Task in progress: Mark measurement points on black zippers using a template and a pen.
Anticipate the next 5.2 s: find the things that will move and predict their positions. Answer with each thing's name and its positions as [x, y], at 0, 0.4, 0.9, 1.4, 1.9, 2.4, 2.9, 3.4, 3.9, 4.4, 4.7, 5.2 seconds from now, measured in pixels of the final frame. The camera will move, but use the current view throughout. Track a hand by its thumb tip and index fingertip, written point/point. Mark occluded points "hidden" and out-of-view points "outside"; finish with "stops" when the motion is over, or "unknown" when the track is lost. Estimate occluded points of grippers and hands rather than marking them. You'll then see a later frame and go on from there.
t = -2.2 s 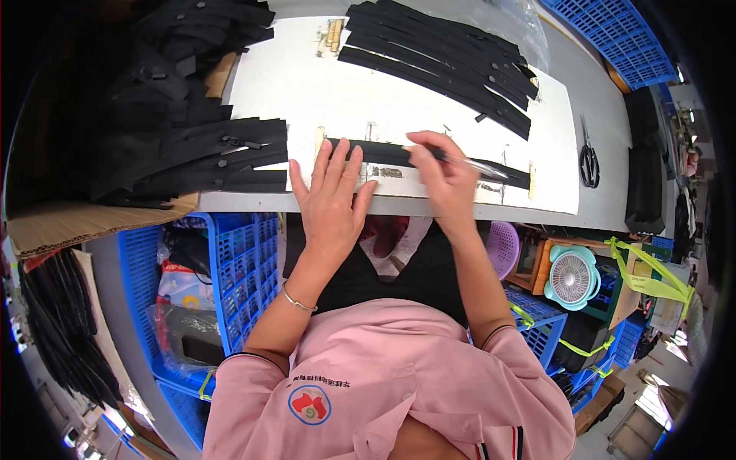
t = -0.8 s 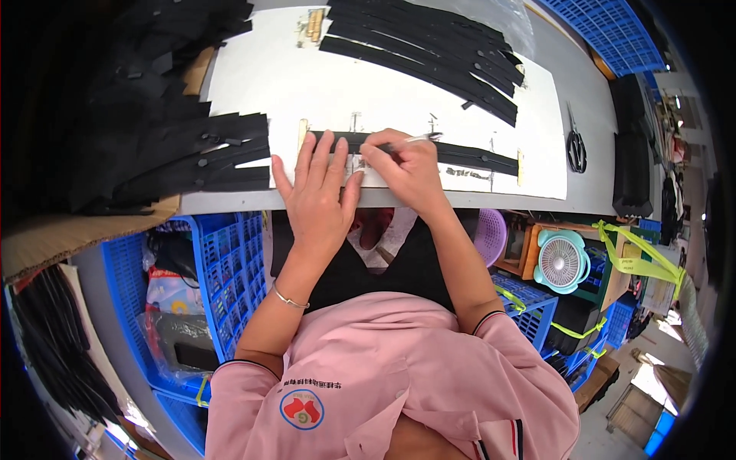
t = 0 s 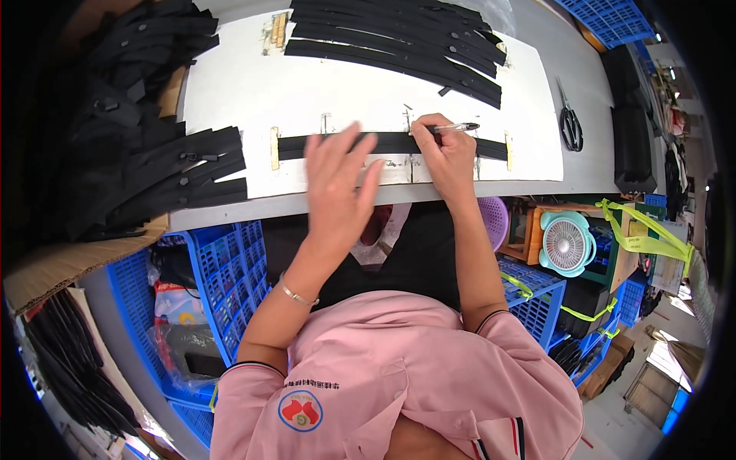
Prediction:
clear pen: [449, 128] [452, 131] [498, 144] [508, 140] [498, 142] [499, 138] [538, 152] [533, 147] [530, 146] [510, 164] [496, 163] [506, 181]
black zipper: [393, 143] [399, 142] [401, 142] [393, 144] [391, 144] [389, 141] [394, 92] stops
black zipper: hidden hidden hidden hidden hidden hidden [172, 156] [173, 150] [205, 131] [416, 138] [379, 135] [392, 125]
left hand: [373, 164]/[369, 139] [395, 152]/[393, 146] [391, 153]/[390, 146] [455, 151]/[455, 143] [461, 152]/[462, 146] [461, 153]/[463, 142] [444, 132]/[438, 103] [206, 160]/[205, 135] [246, 94]/[242, 90] [440, 134]/[446, 110] [497, 206]/[514, 183] [525, 283]/[536, 269]
right hand: [416, 126]/[417, 129] [416, 135]/[415, 139] [458, 139]/[452, 141] [480, 133]/[475, 134] [476, 133]/[473, 136] [474, 142]/[471, 145] [509, 138]/[502, 138] [502, 132]/[495, 135] [498, 132]/[491, 132] [492, 132]/[491, 122] [465, 148]/[477, 127] [474, 153]/[479, 141]

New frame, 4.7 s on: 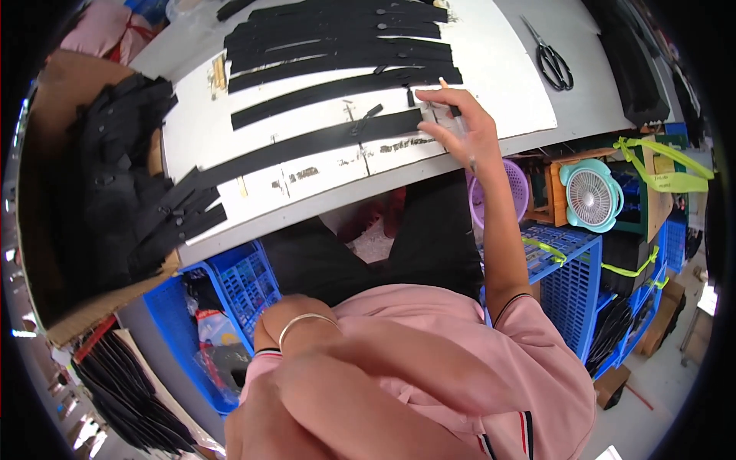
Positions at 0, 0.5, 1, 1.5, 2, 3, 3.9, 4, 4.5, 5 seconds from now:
clear pen: [462, 129] [481, 144] [456, 169] [479, 163] [465, 161] [323, 137] [408, 106] [407, 107] [400, 117] [391, 120]
black zipper: [311, 143] [332, 125] [343, 123] [352, 142] [341, 142] [339, 146] [355, 142] [346, 143] [355, 140] [357, 140]
left hand: [371, 192]/[386, 158] [381, 285]/[373, 269] [338, 157]/[320, 122] [344, 191]/[315, 151] [313, 198]/[277, 168] [315, 197]/[278, 168] [335, 197]/[292, 157] [366, 196]/[326, 147] [374, 189]/[350, 147] [370, 187]/[349, 149]
right hand: [424, 122]/[428, 96] [437, 125]/[439, 110] [442, 141]/[447, 127] [469, 143]/[467, 126] [439, 130]/[432, 112] [291, 154]/[296, 154] [373, 115]/[370, 120] [369, 115]/[369, 121] [368, 126]/[370, 131] [366, 132]/[371, 136]

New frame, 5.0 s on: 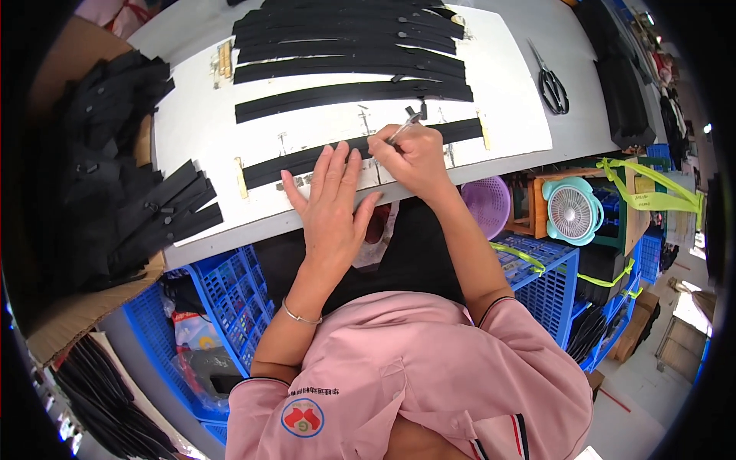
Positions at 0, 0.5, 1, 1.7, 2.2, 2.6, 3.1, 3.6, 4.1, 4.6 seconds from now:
clear pen: [400, 130] [488, 118] [477, 121] [470, 125] [476, 128] [515, 134] [507, 123] [504, 121] [434, 185] [481, 178]
black zipper: [362, 147] [359, 148] [355, 150] [354, 154] [357, 151] [362, 150] [352, 91] stops
black zipper: hidden hidden hidden hidden hidden [146, 209] [146, 209] [151, 212] [324, 157] [362, 147]
left hand: [374, 196]/[356, 156] [366, 195]/[349, 157] [433, 146]/[432, 133] [432, 143]/[431, 134] [428, 141]/[430, 132] [432, 165]/[432, 133] [316, 144]/[325, 106] [180, 171]/[181, 161] [402, 143]/[407, 126] [329, 188]/[316, 159]
right hand: [375, 139]/[378, 144] [458, 113]/[449, 120] [447, 116]/[440, 122] [445, 130]/[444, 136] [443, 131]/[443, 136] [476, 127]/[468, 133] [475, 116]/[466, 120] [467, 114]/[460, 117] [431, 154]/[441, 131] [477, 152]/[481, 133]

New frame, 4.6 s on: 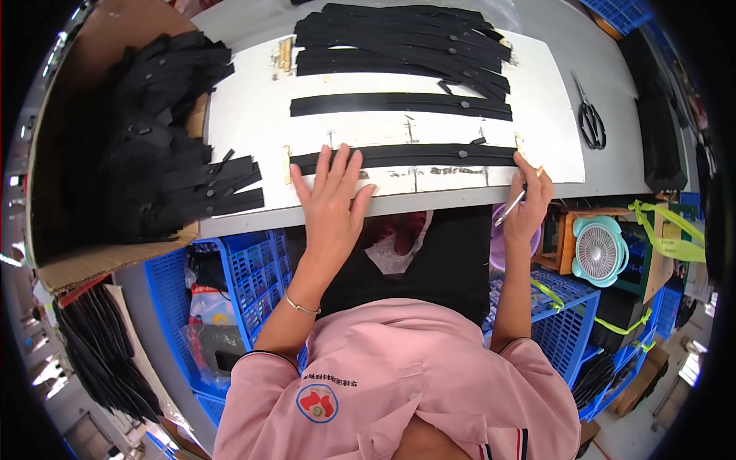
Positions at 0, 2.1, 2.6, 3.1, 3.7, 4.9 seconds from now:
clear pen: [514, 202] [453, 142] [454, 137] [449, 139] [538, 145] [510, 149]
left hand: [369, 189]/[361, 159] [350, 193]/[328, 160] [410, 187]/[403, 156] [408, 185]/[403, 159] [401, 186]/[400, 161] [467, 166]/[468, 158]
right hand: [513, 176]/[519, 158] [397, 143]/[395, 147] [419, 133]/[421, 138] [417, 145]/[418, 149] [507, 134]/[495, 138] [485, 142]/[483, 148]

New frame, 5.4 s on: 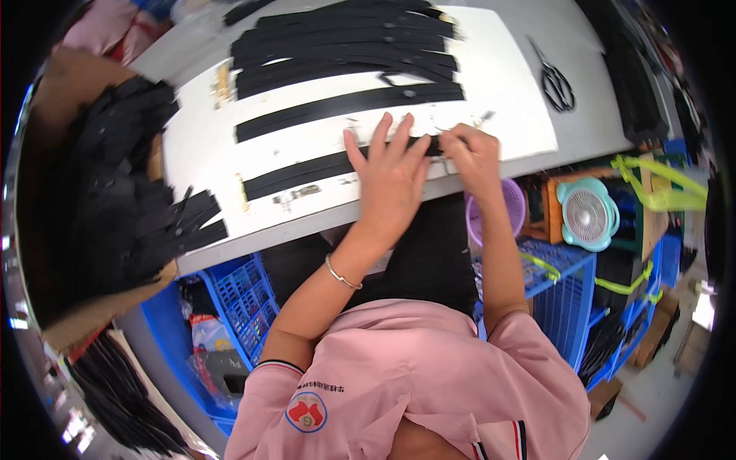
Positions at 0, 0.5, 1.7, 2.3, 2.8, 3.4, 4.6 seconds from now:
clear pen: [471, 127] [511, 131] [492, 128] [470, 165] [471, 181] [487, 173] [340, 159]
black zipper: [357, 160] [351, 102] stops
black zipper: hidden [176, 250] [159, 222] [307, 175] [354, 146] [352, 158] [317, 169]
left hand: [423, 164]/[425, 142] [409, 128]/[397, 94] [187, 178]/[181, 172] [388, 167]/[389, 150] [360, 184]/[358, 156] [329, 206]/[299, 171] [319, 209]/[283, 177]
right hand: [446, 134]/[444, 143] [479, 124]/[470, 125] [459, 121]/[451, 124] [454, 132]/[453, 115] [461, 162]/[466, 140] [483, 153]/[481, 133] [295, 159]/[300, 155]

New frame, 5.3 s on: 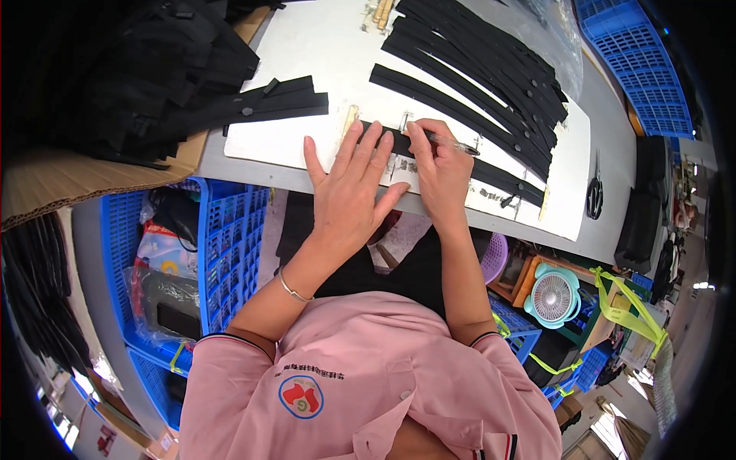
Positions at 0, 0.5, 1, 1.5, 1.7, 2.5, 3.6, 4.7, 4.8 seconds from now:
clear pen: [446, 141] [438, 145] [504, 162] [505, 166] [501, 164] [549, 189] [537, 187] [558, 204] [560, 204]
black zipper: [455, 159] [460, 163] [459, 162] [459, 163] [458, 162] [461, 162] hidden [469, 117] [472, 123]
left hand: [399, 187]/[388, 137] [398, 186]/[386, 138] [395, 184]/[384, 135] [450, 205]/[454, 165] [448, 203]/[453, 165] [445, 197]/[454, 161] unknown
right hand: [410, 127]/[412, 129] [402, 138]/[401, 146] [487, 148]/[479, 152] [483, 149]/[476, 154] [478, 154]/[470, 160] [532, 173]/[523, 176] [521, 178]/[514, 181] [541, 185]/[533, 183] [541, 185]/[533, 183]

